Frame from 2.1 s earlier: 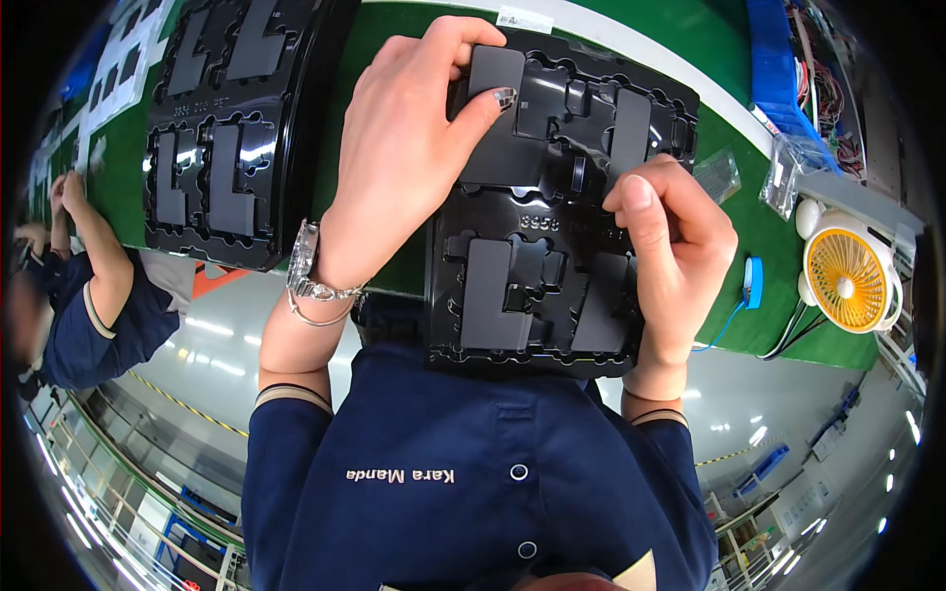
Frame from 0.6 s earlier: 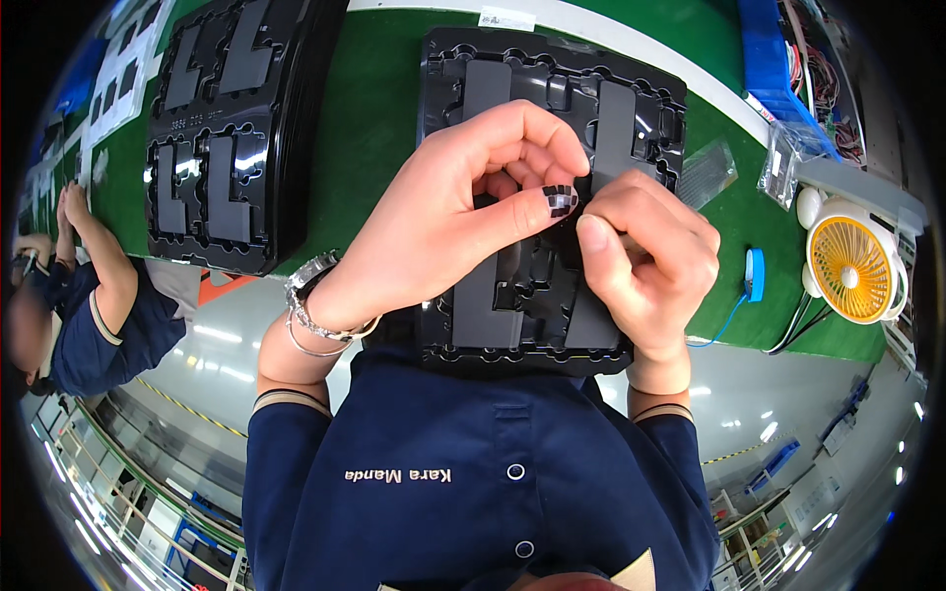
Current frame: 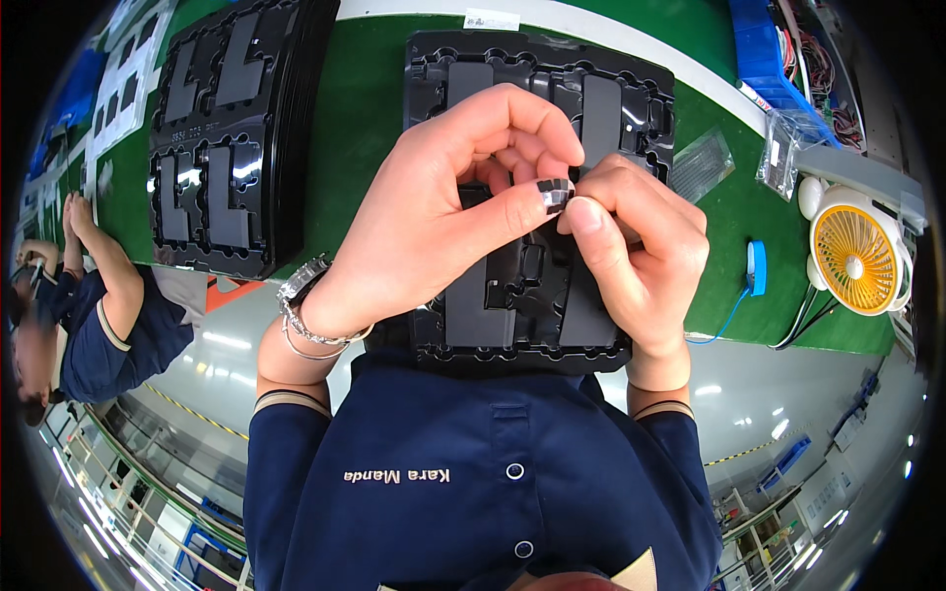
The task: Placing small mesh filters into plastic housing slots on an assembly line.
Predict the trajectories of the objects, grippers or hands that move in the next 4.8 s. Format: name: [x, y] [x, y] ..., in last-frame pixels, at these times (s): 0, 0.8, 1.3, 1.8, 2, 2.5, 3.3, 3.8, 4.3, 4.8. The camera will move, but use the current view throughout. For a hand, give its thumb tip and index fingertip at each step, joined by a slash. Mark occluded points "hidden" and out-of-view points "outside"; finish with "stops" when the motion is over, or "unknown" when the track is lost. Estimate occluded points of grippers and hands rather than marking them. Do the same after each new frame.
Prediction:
dark gray L-shaped plastic housing: [603, 127] [613, 152] [621, 154] [536, 218] [531, 218] [542, 214] [538, 201] [620, 141] [605, 143] [605, 143]
left hand: [556, 206]/[560, 147] [590, 114]/[619, 86] [603, 180]/[621, 156] [548, 226]/[564, 201] [539, 230]/[557, 202] [536, 227]/[554, 198] [544, 203]/[561, 181] [606, 111]/[624, 73] [579, 223]/[596, 168] [564, 236]/[586, 180]
right hand: [560, 202]/[574, 208] [596, 233]/[620, 239] [704, 205]/[698, 214] [593, 218]/[588, 219] [582, 216]/[581, 219] [579, 209]/[578, 219] [626, 180]/[632, 198] [715, 202]/[693, 218] [598, 228]/[589, 231] [581, 236]/[578, 244]

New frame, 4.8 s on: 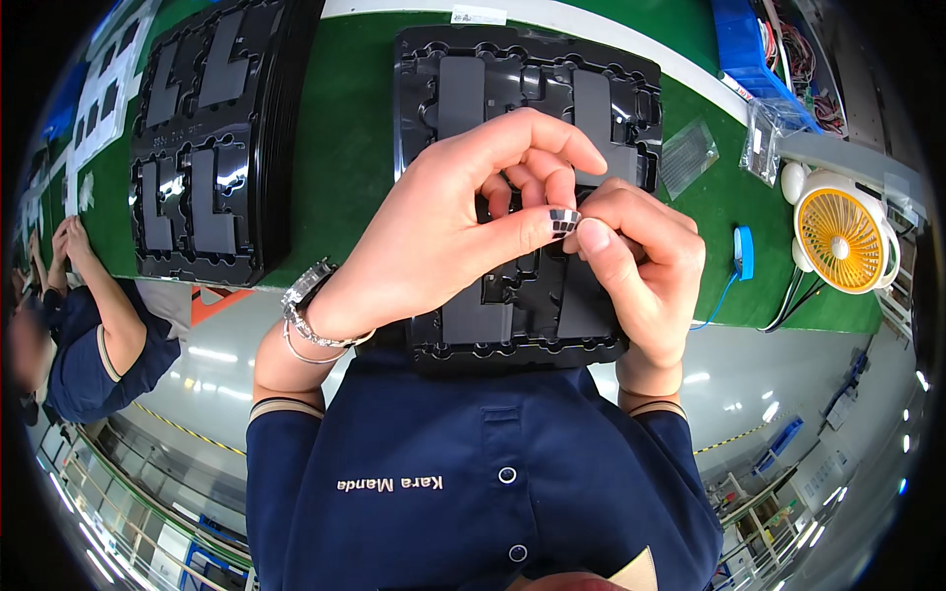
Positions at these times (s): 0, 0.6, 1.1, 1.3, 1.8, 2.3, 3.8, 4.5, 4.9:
dark gray L-shaped plastic housing: [470, 313] [467, 308] [470, 329] [459, 298] [469, 271] [476, 270] [473, 313] stops
left hand: [563, 226]/[582, 170] [447, 282]/[479, 240] [469, 340]/[483, 306] [477, 316]/[487, 296] [492, 273]/[504, 251] [497, 276]/[506, 253] [458, 278]/[479, 224] [505, 302]/[517, 227] [534, 282]/[568, 242]
right hand: [579, 226]/[576, 234] [579, 258]/[585, 259] [547, 283]/[554, 287] [531, 280]/[537, 284] [529, 264]/[531, 269] [531, 264]/[530, 271] [561, 266]/[560, 266] [514, 297]/[524, 297] [618, 281]/[631, 280]

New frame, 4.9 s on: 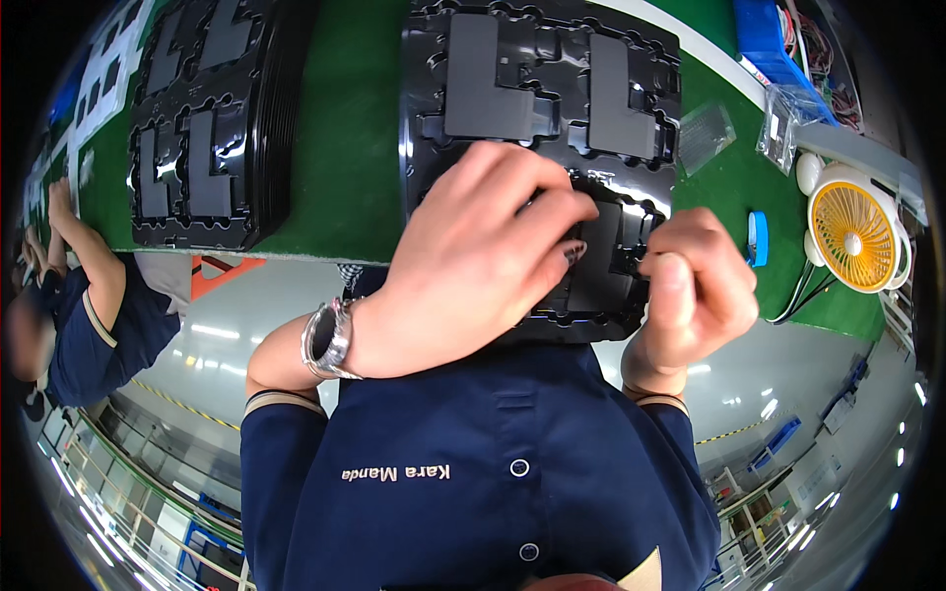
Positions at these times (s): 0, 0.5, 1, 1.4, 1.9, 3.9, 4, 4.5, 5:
black plastic tray: [538, 165] [538, 165] [538, 165] [538, 165] [538, 165] [538, 165] [538, 165] [538, 169] [274, 63]
dark gray L-shaped plastic housing: [477, 87] [477, 87] [477, 87] [477, 87] [477, 87] [477, 87] [477, 87] [477, 87] [181, 15]
dark gray L-shaped plastic housing: [613, 105] [613, 105] [613, 105] [613, 105] [613, 105] [613, 105] [613, 105] [613, 105] outside
dark gray L-shaped plastic housing: [484, 275] [484, 275] [484, 275] [484, 275] [484, 275] [484, 275] [484, 275] [484, 275] [188, 196]
dark gray L-shaped plastic housing: [597, 269] [603, 281] [604, 279] [611, 293] [571, 238] [637, 251] [617, 257] [599, 270] [326, 150]
left hand: [545, 249]/[583, 206] [574, 250]/[619, 202] [586, 251]/[623, 210] [608, 313]/[624, 289] [586, 253]/[595, 228] [472, 251]/[511, 173] [463, 254]/[480, 156] [434, 235]/[401, 146] [152, 176]/[134, 122]
right hand: [636, 248]/[650, 248] [696, 255]/[693, 257] [688, 264]/[684, 265] [696, 264]/[694, 266] [622, 248]/[620, 247] [680, 202]/[685, 188] [643, 213]/[646, 195] [650, 201]/[651, 200] [701, 203]/[690, 199]

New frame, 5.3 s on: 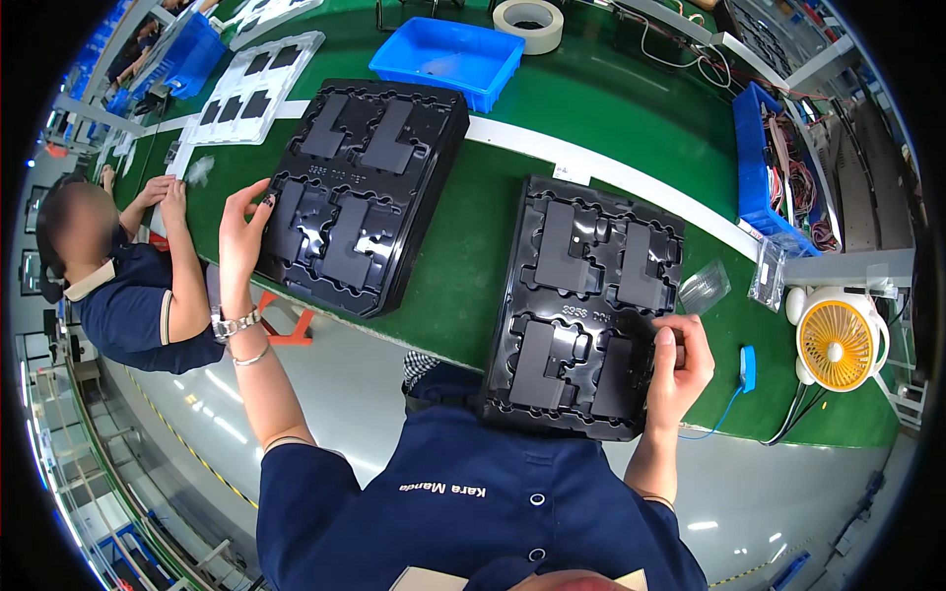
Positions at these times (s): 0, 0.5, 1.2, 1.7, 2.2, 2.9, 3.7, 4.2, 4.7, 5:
dark gray L-shaped plastic housing: [559, 251] [559, 251] [559, 251] [559, 251] [562, 264] [562, 280] [569, 298] [569, 303] [562, 297] [559, 247]
left hand: [266, 207]/[265, 180] [447, 275]/[439, 216] [559, 324]/[573, 254] [551, 296]/[579, 250] [550, 223]/[576, 202] [575, 281]/[582, 270] [575, 303]/[586, 288] [567, 308]/[576, 296] [563, 300]/[573, 292] [558, 240]/[567, 208]
right hand: [665, 327]/[660, 325] [609, 329]/[607, 330] [570, 323]/[570, 325] [588, 315]/[595, 320] [604, 305]/[607, 312] [610, 289]/[611, 294] [597, 299]/[597, 303] [596, 301]/[594, 305] [593, 295]/[605, 296] [625, 276]/[624, 284]

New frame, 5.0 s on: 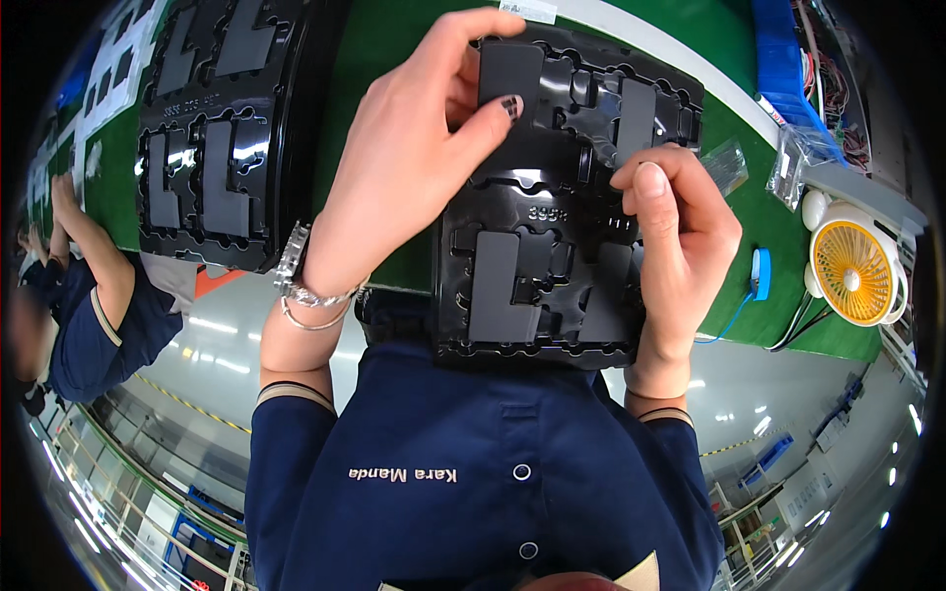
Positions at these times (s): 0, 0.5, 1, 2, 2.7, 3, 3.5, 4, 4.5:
dark gray L-shaped plastic housing: [637, 124] [637, 124] [637, 124] [668, 187] [565, 241] [558, 227] [554, 224] [554, 224] [567, 208]
left hand: [510, 108]/[521, 57] [552, 179]/[571, 108] [575, 201]/[593, 142] [649, 188]/[672, 146] [580, 224]/[591, 178] [580, 239]/[589, 222] [562, 243]/[577, 216] [552, 242]/[568, 215] [575, 209]/[590, 195]
right hand: [628, 166]/[623, 175] [581, 196]/[583, 196] [581, 210]/[593, 219] [738, 240]/[728, 249] [627, 229]/[627, 235] [615, 232]/[612, 237] [599, 230]/[599, 234] [597, 229]/[600, 235] [660, 205]/[662, 215]

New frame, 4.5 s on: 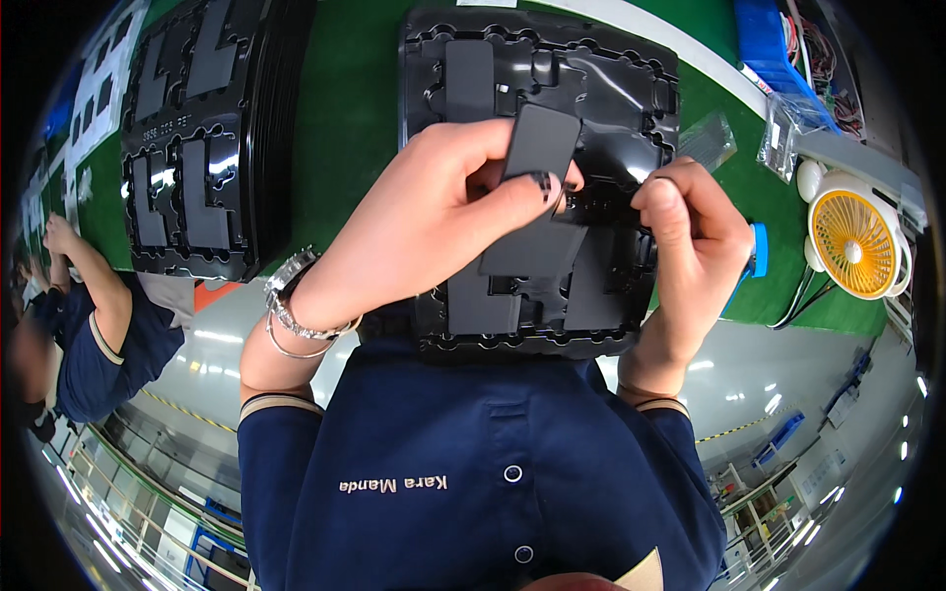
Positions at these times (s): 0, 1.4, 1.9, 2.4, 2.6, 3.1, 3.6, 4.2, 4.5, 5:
dark gray L-shaped plastic housing: [537, 192] [611, 128] stops
dark gray L-shaped plastic housing: [476, 301] [476, 301] [471, 299] [474, 305] [488, 294] [479, 264] [484, 260] [470, 271] [477, 293] [470, 306]
left hand: [543, 192]/[560, 176] [555, 220]/[604, 142] [449, 275]/[479, 231] [478, 316]/[497, 276] [490, 313]/[505, 285] [499, 268]/[511, 244] [503, 271]/[514, 239] [469, 270]/[485, 228] [458, 286]/[468, 223] [495, 291]/[502, 206]
right hand: [636, 181]/[641, 192] [573, 226]/[586, 234] [590, 241]/[605, 251] [565, 281]/[583, 285] [543, 272]/[556, 277] [534, 256]/[539, 258] [533, 255]/[535, 258] [564, 225]/[581, 231] [579, 237]/[588, 244] [515, 291]/[524, 287]

